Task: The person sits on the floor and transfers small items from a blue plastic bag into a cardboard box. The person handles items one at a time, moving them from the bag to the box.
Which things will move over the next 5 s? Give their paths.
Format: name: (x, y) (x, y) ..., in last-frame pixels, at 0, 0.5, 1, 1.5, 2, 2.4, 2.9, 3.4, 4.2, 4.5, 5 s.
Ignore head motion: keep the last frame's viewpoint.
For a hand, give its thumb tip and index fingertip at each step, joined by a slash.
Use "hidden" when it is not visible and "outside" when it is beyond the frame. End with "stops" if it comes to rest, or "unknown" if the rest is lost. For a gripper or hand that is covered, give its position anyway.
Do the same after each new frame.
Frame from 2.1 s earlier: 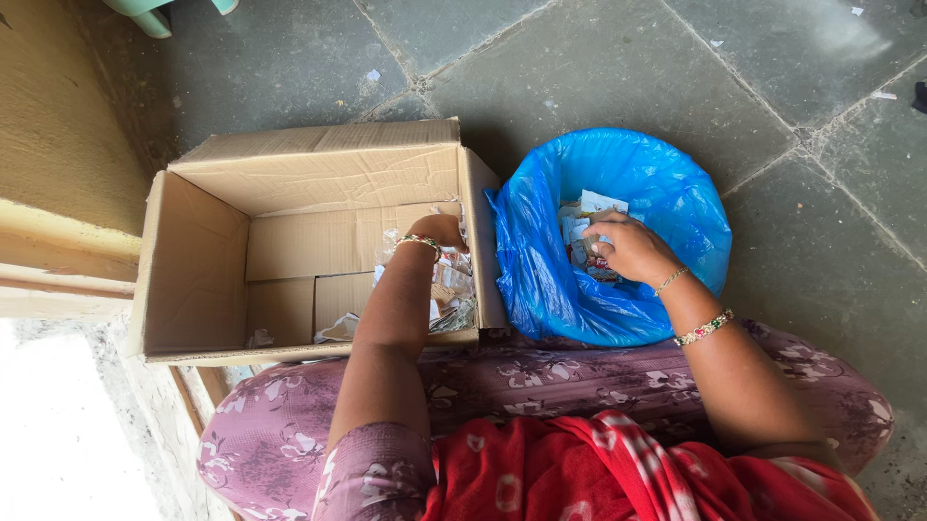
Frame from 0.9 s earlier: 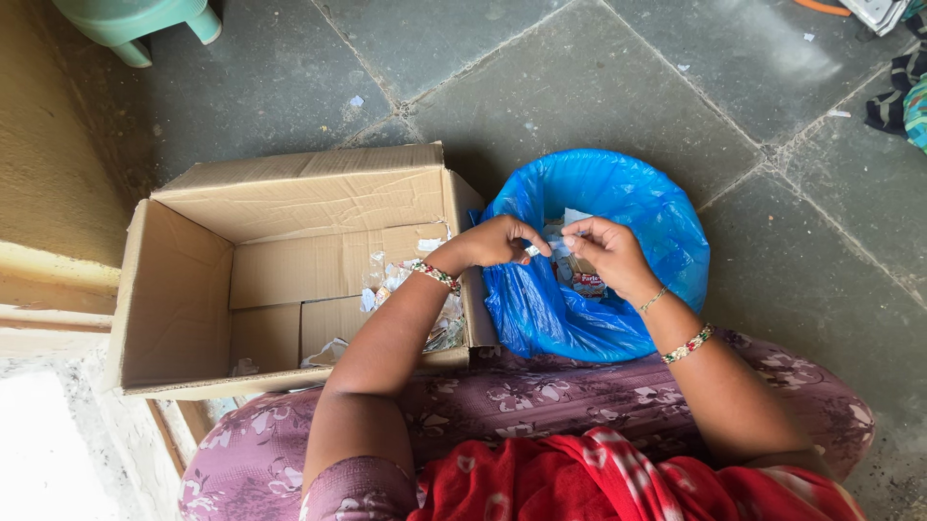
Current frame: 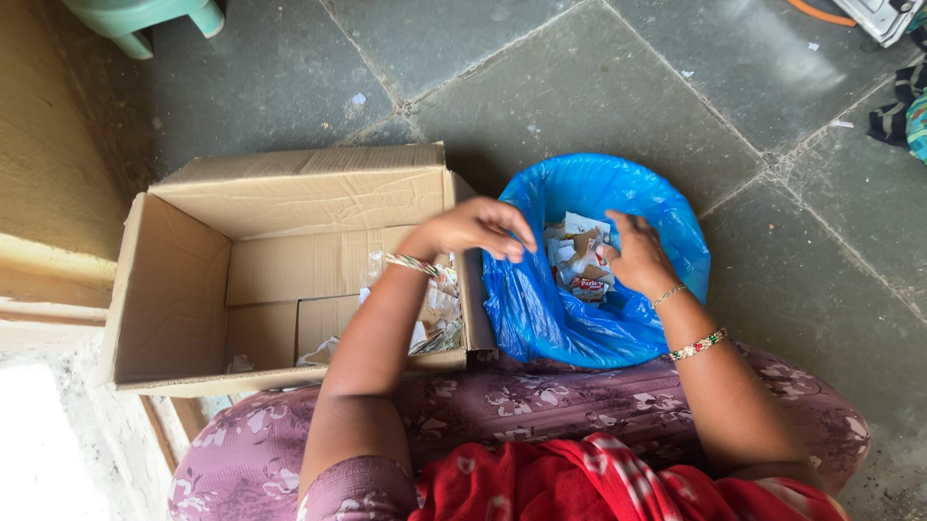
torn white paper scrap: (430, 243) (430, 243) (434, 216) (438, 188) (522, 212) (560, 224) (572, 244) hidden hidden hidden hidden
small white paper scrap: hidden hidden hidden hidden hidden hidden hidden hidden (446, 172) (521, 195) (557, 217)
left hand: (515, 248)/(527, 240) (430, 203)/(429, 199) (438, 242)/(435, 231) (430, 195)/(429, 190) (511, 210)/(521, 184) (502, 201)/(506, 185) (433, 231)/(424, 223) (435, 267)/(424, 255) (437, 176)/(441, 169) (495, 215)/(516, 196) (518, 240)/(541, 220)
right hand: (603, 248)/(611, 213) (585, 266)/(581, 243) (587, 267)/(579, 248) (581, 267)/(572, 248) (560, 257)/(553, 225) (573, 252)/(566, 227) (583, 255)/(576, 237) (577, 257)/(569, 241) (575, 252)/(568, 233) (569, 246)/(568, 213) (574, 248)/(564, 216)

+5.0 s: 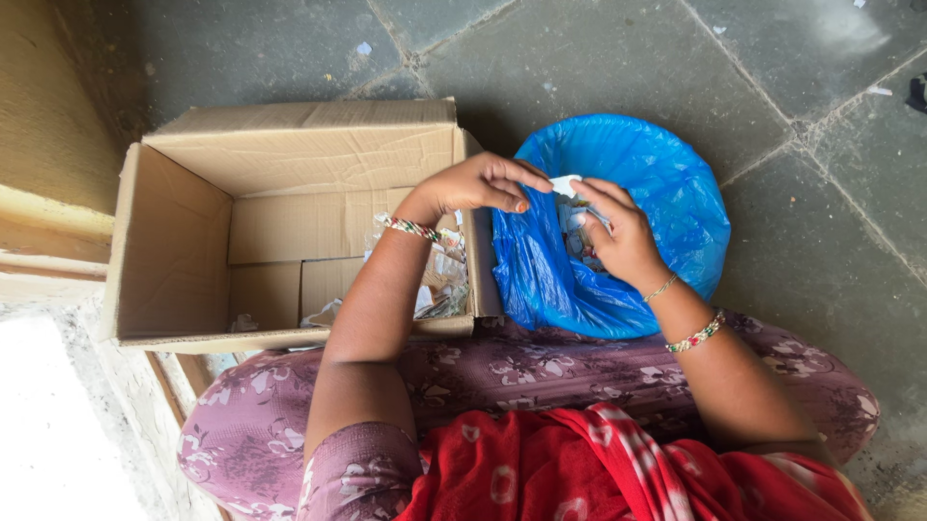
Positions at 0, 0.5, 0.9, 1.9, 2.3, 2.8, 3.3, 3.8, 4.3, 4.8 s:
small white paper scrap: (565, 185) (592, 190) hidden hidden hidden hidden hidden hidden hidden hidden
clear plastic napkin wrapper: hidden hidden hidden (418, 176) (513, 185) (601, 199) (586, 214) (588, 213) (586, 229) (581, 225)
white wrapper with red and yellow edges: hidden hidden hidden hidden hidden hidden (415, 200) (420, 206) (449, 167) (539, 200)
left hand: (524, 209)/(548, 188) (440, 176)/(445, 167) (412, 205)/(401, 198) (417, 138)/(420, 131) (480, 141)/(485, 135) (482, 118)/(486, 118) (418, 152)/(408, 156) (422, 193)/(411, 190) (442, 169)/(442, 151) (538, 201)/(549, 173)
right hand: (581, 218)/(573, 185) (621, 210)/(610, 197) (622, 210)/(610, 196) (592, 216)/(587, 200) (549, 254)/(569, 172) (626, 200)/(656, 159) (596, 253)/(567, 242) (599, 258)/(579, 245) (586, 244)/(577, 225) (573, 235)/(559, 212)

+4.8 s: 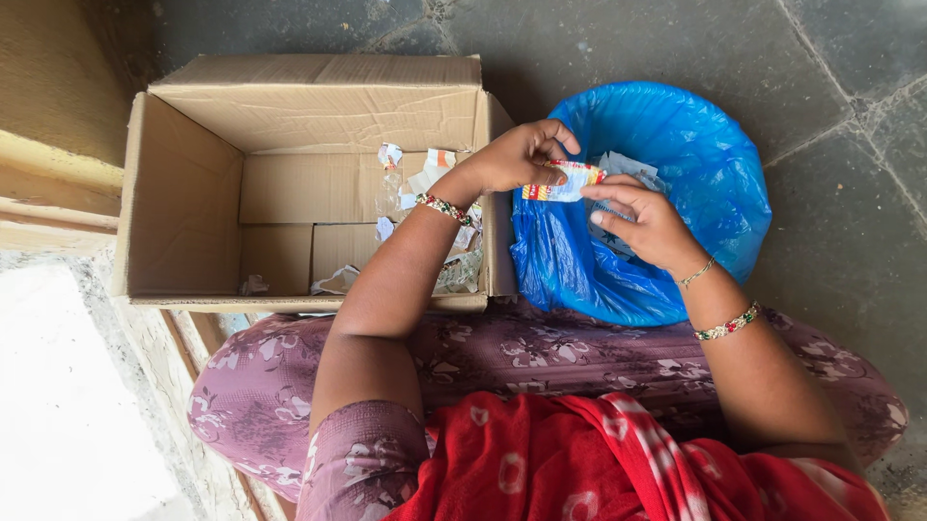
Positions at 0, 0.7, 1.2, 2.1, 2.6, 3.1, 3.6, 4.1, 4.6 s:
white wrapper with red and yellow edges: (563, 181) (618, 172) (618, 172) hidden hidden hidden hidden hidden hidden
small crumpled printed scrap: (390, 153) hidden hidden (541, 156) (583, 157) (640, 173) stops
large off-white paper piece: (427, 178) (427, 178) (427, 178) (427, 178) (427, 178) (427, 178) (427, 178) (427, 178) (442, 189)
left hand: (563, 182)/(578, 154) (407, 146)/(399, 140) (411, 175)/(403, 151) (525, 157)/(543, 148) (547, 163)/(565, 141) (434, 147)/(428, 133) (437, 169)/(442, 160) (454, 155)/(449, 151) (455, 165)/(456, 152)
right hand: (598, 221)/(585, 196) (641, 212)/(634, 198) (637, 215)/(624, 199) (592, 209)/(582, 186) (611, 209)/(602, 174) (648, 240)/(623, 222) (636, 248)/(608, 226) (629, 251)/(605, 228) (614, 254)/(594, 232)

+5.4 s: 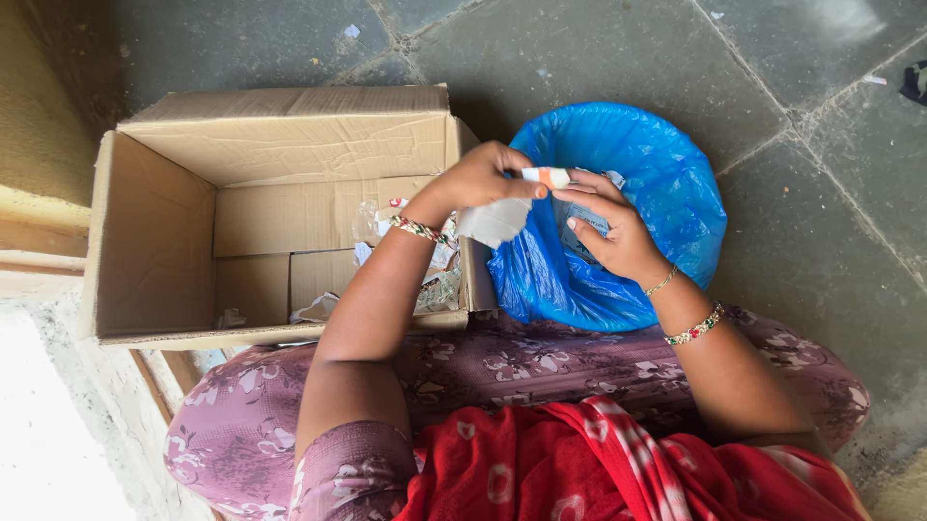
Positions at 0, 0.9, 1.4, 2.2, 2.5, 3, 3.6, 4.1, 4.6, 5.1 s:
large off-white paper piece: (494, 220) (532, 218) (580, 230) stops
small tan cardboard piece: hidden hidden hidden hidden hidden (410, 144) (545, 192) (539, 177) (580, 185) (577, 203)
left hand: (540, 196)/(530, 194) (536, 193)/(543, 159) (443, 172)/(441, 163) (401, 218)/(392, 210) (396, 215)/(391, 209) (412, 168)/(419, 147) (527, 202)/(547, 184) (518, 185)/(529, 176) (485, 146)/(506, 135) (402, 188)/(389, 178)
right hand: (575, 222)/(558, 195) (569, 236)/(552, 219) (626, 254)/(594, 252) (602, 254)/(577, 243) (602, 254)/(577, 244) (587, 248)/(571, 226) (562, 236)/(546, 201) (587, 224)/(575, 179) (606, 225)/(586, 192) (611, 228)/(588, 202)

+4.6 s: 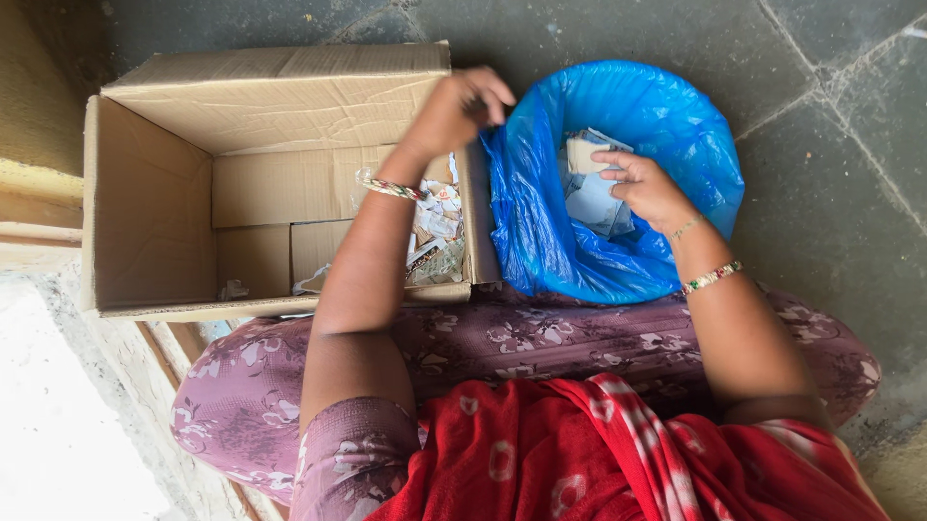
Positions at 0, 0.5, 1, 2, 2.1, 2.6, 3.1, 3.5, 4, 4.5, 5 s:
small tan cardboard piece: (585, 155) (582, 174) (582, 174) (582, 174) (582, 174) (582, 174) hidden hidden hidden hidden hidden
small white scrap with red print: (393, 178) (393, 178) (437, 172) (542, 157) (543, 152) (615, 170) hidden hidden hidden hidden hidden
white scrap with blue letters: hidden hidden hidden hidden hidden hidden (425, 185) (424, 176) (423, 166) (523, 144) (556, 147)
left hand: (486, 114)/(507, 102) (401, 161)/(388, 151) (403, 181)/(401, 173) (543, 175)/(551, 146) (543, 170)/(551, 145) (511, 133)/(517, 111) (418, 155)/(414, 151) (423, 185)/(422, 180) (429, 161)/(423, 152) (486, 154)/(516, 130) (508, 173)/(540, 142)
right hand: (613, 197)/(592, 162) (617, 200)/(594, 174) (605, 205)/(586, 182) (573, 196)/(551, 168) (572, 197)/(553, 165) (620, 185)/(605, 160) (621, 189)/(596, 168) (618, 187)/(597, 168) (615, 190)/(594, 171) (566, 198)/(550, 168) (575, 192)/(557, 162)

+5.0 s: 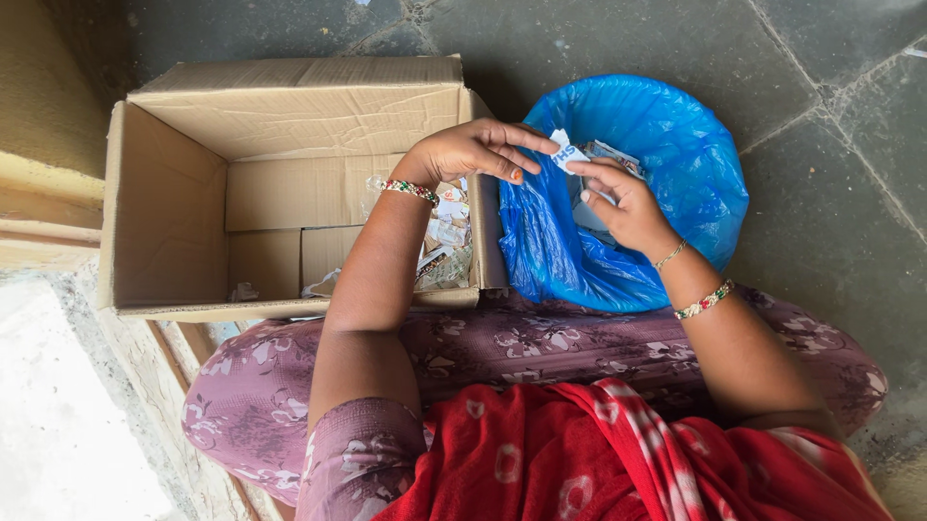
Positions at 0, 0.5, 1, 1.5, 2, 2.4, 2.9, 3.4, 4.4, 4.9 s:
white scrap with blue letters: (568, 153) (619, 168) hidden hidden hidden hidden hidden hidden hidden hidden
pale blue wrapper with orange edge: hidden hidden hidden (443, 194) (439, 165) (473, 176) (494, 187) (587, 169) (587, 198) (587, 198)
left hand: (520, 179)/(551, 149) (516, 142)/(536, 123) (422, 198)/(416, 197) (442, 210)/(422, 202) (434, 165)/(433, 156) (448, 166)/(441, 157) (467, 179)/(460, 165) (414, 141)/(397, 141) (427, 210)/(427, 210) (419, 195)/(415, 185)
right hand: (586, 199)/(569, 169) (630, 199)/(613, 179) (605, 193)/(590, 175) (580, 204)/(568, 186) (567, 196)/(553, 172) (538, 220)/(522, 191) (541, 222)/(516, 198) (622, 190)/(606, 171) (598, 200)/(583, 185) (594, 203)/(581, 186)

